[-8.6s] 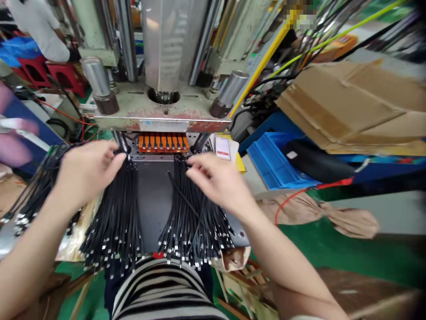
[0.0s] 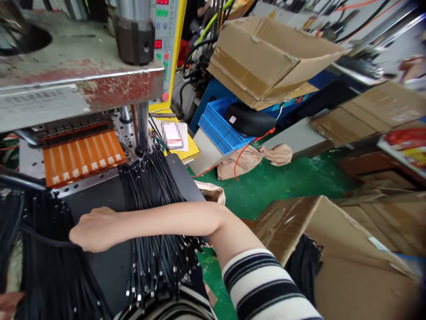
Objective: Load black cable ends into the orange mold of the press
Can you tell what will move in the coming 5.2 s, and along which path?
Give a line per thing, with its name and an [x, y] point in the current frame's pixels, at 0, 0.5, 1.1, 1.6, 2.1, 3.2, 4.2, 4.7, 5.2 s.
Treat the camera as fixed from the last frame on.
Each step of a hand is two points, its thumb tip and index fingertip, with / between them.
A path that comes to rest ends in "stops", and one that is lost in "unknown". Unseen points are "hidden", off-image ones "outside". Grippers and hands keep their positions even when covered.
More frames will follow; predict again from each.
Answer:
flat black cable: hidden hidden [45, 180] [51, 169] hidden hidden [45, 170] stops
flat black cable: hidden hidden [63, 177] [65, 168] hidden hidden [55, 167] stops
flat black cable: hidden hidden hidden hidden hidden outside [66, 159] [67, 161] [67, 164]
flat black cable: hidden hidden hidden hidden hidden [0, 224] [73, 164] [72, 164] [70, 163]

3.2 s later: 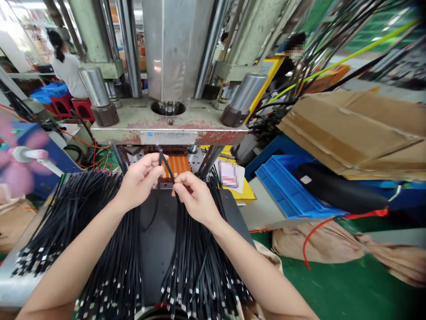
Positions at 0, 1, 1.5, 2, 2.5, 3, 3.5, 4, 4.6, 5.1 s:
flat black cable: [158, 182] [159, 161] stops
flat black cable: [172, 176] [164, 165] stops
flat black cable: hidden hidden hidden hidden hidden hidden [125, 180] [156, 210] [167, 206] [170, 162]
flat black cable: hidden hidden hidden hidden hidden hidden hidden [197, 197] [177, 178] [174, 162]
left hand: [167, 168]/[164, 170] [159, 180]/[165, 179] [164, 158]/[164, 155] [145, 175]/[144, 171] [123, 190]/[117, 191] [125, 186]/[119, 190] [126, 186]/[129, 182] [165, 183]/[164, 180] [177, 181]/[178, 183] [179, 150]/[174, 153]
right hand: [174, 185]/[175, 189] [161, 162]/[160, 163] [165, 162]/[163, 164] [192, 183]/[193, 185] [167, 183]/[160, 177] [161, 182]/[161, 173] [158, 154]/[161, 151] [193, 205]/[198, 209] [177, 183]/[183, 180] [170, 193]/[171, 197]

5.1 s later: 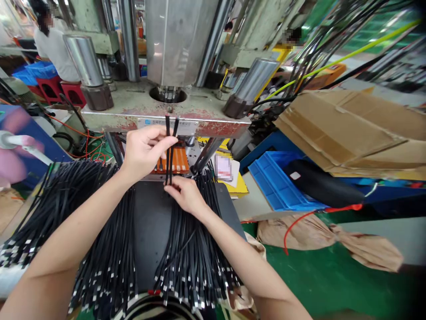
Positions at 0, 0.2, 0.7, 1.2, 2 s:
flat black cable: [168, 153] [171, 165] [167, 154] [168, 154] [172, 152]
left hand: [180, 140]/[173, 143] [178, 150]/[177, 137] [171, 178]/[175, 165] [175, 141]/[173, 140] [170, 177]/[166, 183]
right hand: [166, 185]/[167, 189] [169, 154]/[171, 158] [171, 152]/[167, 150] [172, 154]/[174, 155] [189, 192]/[188, 198]

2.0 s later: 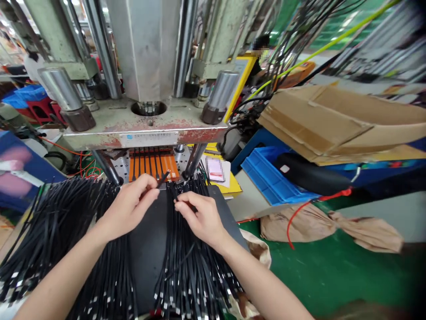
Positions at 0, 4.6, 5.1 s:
flat black cable: [160, 181] [170, 163] [170, 163]
flat black cable: [177, 201] [176, 163] [176, 163]
right hand: [177, 202]/[177, 207] [221, 305]/[224, 304] unknown

